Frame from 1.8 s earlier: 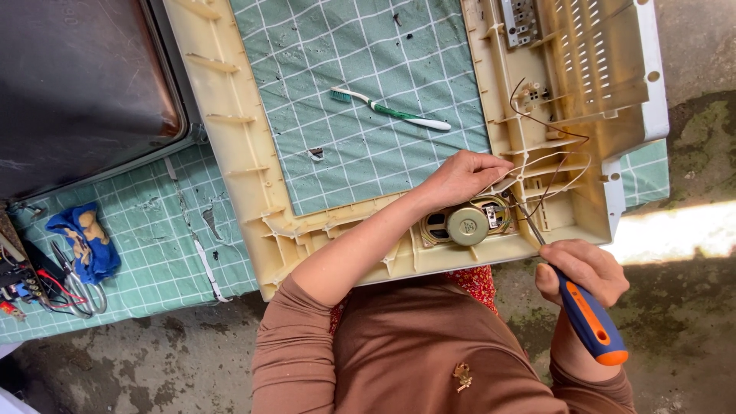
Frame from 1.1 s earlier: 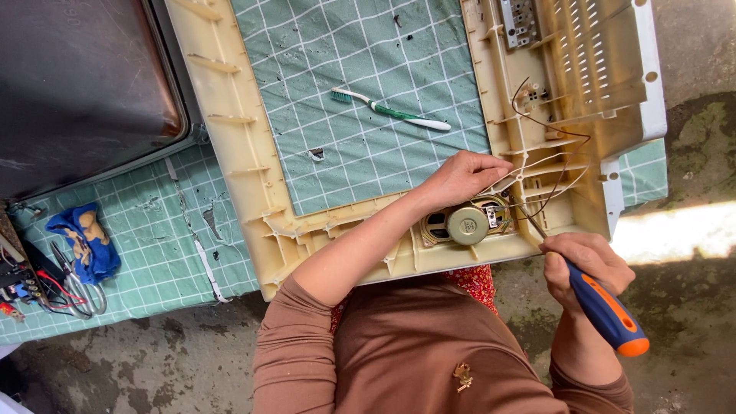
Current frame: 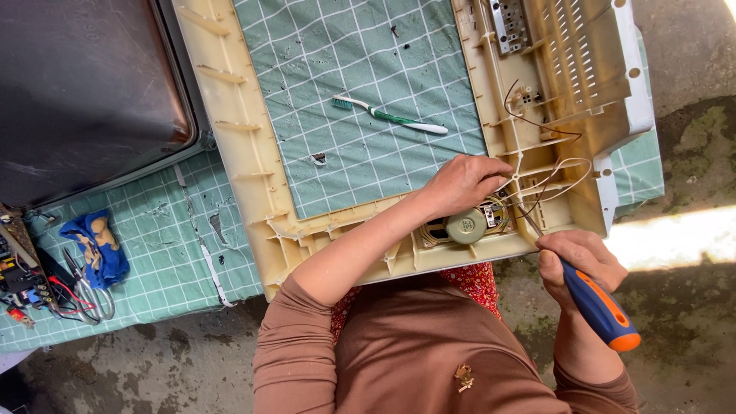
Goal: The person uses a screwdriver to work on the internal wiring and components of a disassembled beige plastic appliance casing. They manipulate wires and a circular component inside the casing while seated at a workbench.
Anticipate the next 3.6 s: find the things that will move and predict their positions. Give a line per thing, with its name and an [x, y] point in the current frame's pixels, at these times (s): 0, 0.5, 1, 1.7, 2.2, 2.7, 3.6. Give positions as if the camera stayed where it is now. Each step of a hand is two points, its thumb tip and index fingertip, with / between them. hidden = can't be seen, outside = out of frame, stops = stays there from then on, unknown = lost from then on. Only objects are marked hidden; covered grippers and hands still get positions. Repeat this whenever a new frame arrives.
blue and orange screwdriver: [575, 283] [570, 281] [568, 283] [573, 293] [577, 297] [580, 298] [587, 302]
left hand: [500, 181]/[510, 169] [500, 181]/[510, 173] [501, 179]/[510, 168] [502, 182]/[512, 167] [502, 181]/[512, 167] [502, 181]/[508, 176] [521, 190]/[500, 195]
right hand: [542, 246]/[544, 239] [538, 246]/[540, 239] [536, 249]/[539, 243] [541, 262]/[547, 249] [547, 271]/[551, 256] [549, 273]/[554, 257] [565, 274]/[562, 259]

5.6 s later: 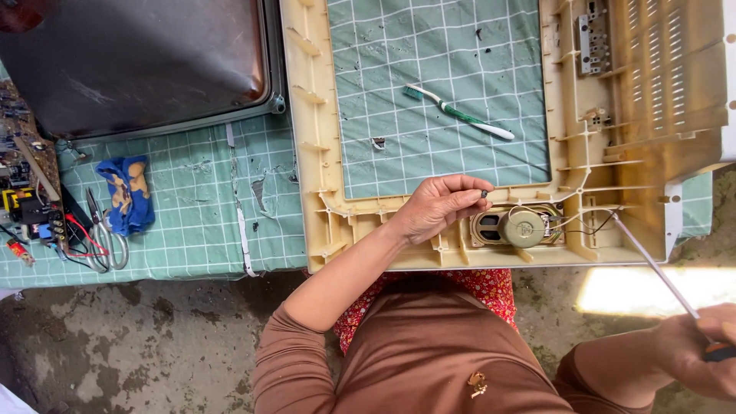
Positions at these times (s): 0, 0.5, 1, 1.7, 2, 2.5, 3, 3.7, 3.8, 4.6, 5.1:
blue and orange screwdriver: [693, 313] [641, 318] [640, 309] [637, 312] [636, 306] [637, 288] [635, 277] [644, 275] [642, 279] [614, 290] [595, 290]
small dark screw: [484, 193] [486, 200] [494, 206] [494, 206] [495, 204] [494, 204] [493, 203] [499, 219] [496, 226] [488, 243] [482, 241]
left hand: [473, 197]/[487, 187] [480, 198]/[493, 198] [487, 204]/[500, 208] [488, 201]/[501, 204] [487, 202]/[501, 203] [486, 201]/[498, 203] [486, 200]/[497, 203] [485, 196]/[499, 204] [483, 193]/[497, 204] [483, 195]/[495, 199] [484, 196]/[495, 198]
right hand: [717, 327]/outside [696, 356]/[692, 333] [675, 331]/[647, 288] [668, 327]/[639, 289] [670, 324]/[640, 285] [662, 289]/[638, 268] [668, 279]/[635, 258] [705, 288]/[664, 265] [706, 292]/[662, 268] [621, 286]/[598, 272] [576, 280]/[563, 269]

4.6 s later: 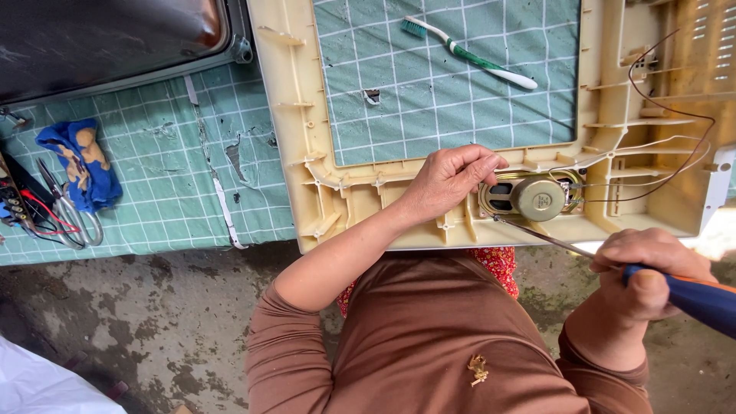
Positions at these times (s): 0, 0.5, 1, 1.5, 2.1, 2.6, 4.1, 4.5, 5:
blue and orange screwdriver: [638, 276] [617, 277] [611, 279] [602, 281] [605, 278] [604, 279] [579, 274] stops
left hand: [494, 164]/[506, 167] [495, 165]/[506, 166] [496, 166]/[507, 168] [492, 197]/[496, 195] [488, 206]/[481, 213] [494, 203]/[486, 210] [525, 253]/[531, 250] [521, 253]/[532, 248] [519, 249]/[534, 246]
right hand: [648, 274]/[620, 253] [596, 267]/[581, 250] [579, 266]/[566, 249] [565, 266]/[555, 248] [567, 264]/[556, 246] [563, 262]/[555, 245] [589, 326]/[654, 275] [594, 315]/[669, 290] [604, 324]/[677, 294]

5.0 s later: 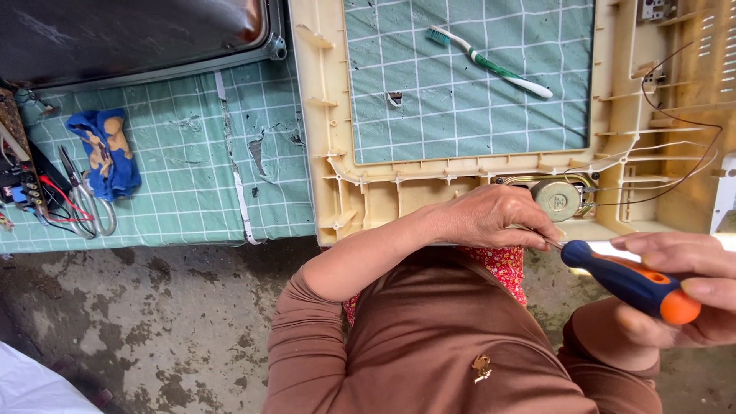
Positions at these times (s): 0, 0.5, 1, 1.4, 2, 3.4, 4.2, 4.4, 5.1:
blue and orange screwdriver: [601, 267] [604, 259] [600, 258] [601, 261] [606, 255] [605, 250] [602, 252] [601, 255] [608, 256]
left hand: [538, 245]/[553, 242] [539, 241]/[556, 240] [538, 241]/[556, 239] [539, 242]/[556, 241] [539, 239]/[554, 239] [539, 236]/[554, 235] [539, 237]/[552, 236] [539, 238]/[551, 236] [551, 258]/[570, 231]
right hand: [624, 319]/[699, 283] [656, 318]/[689, 279] [660, 308]/[684, 267] [652, 315]/[680, 269] [625, 296]/[699, 262] [662, 313]/[702, 250] [631, 305]/[690, 243] [645, 300]/[671, 256] [626, 290]/[693, 258]

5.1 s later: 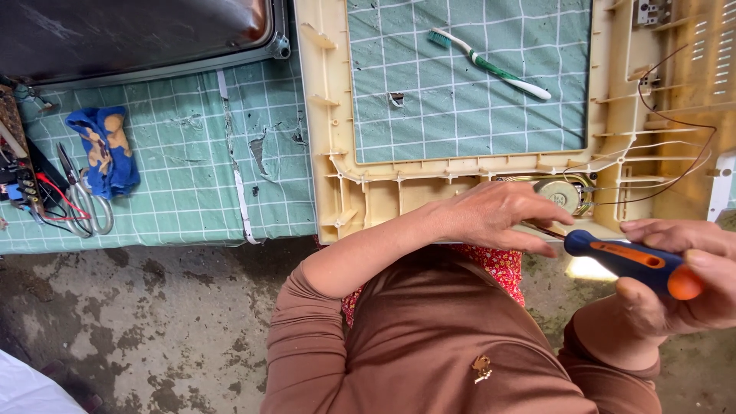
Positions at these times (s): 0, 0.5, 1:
blue and orange screwdriver: [604, 253] [623, 279] [621, 282]
left hand: [548, 256]/[566, 229] [616, 297]/[636, 247] [606, 299]/[647, 246]
right hand: [622, 286]/[686, 253] [678, 330]/[677, 273] [621, 314]/[681, 284]

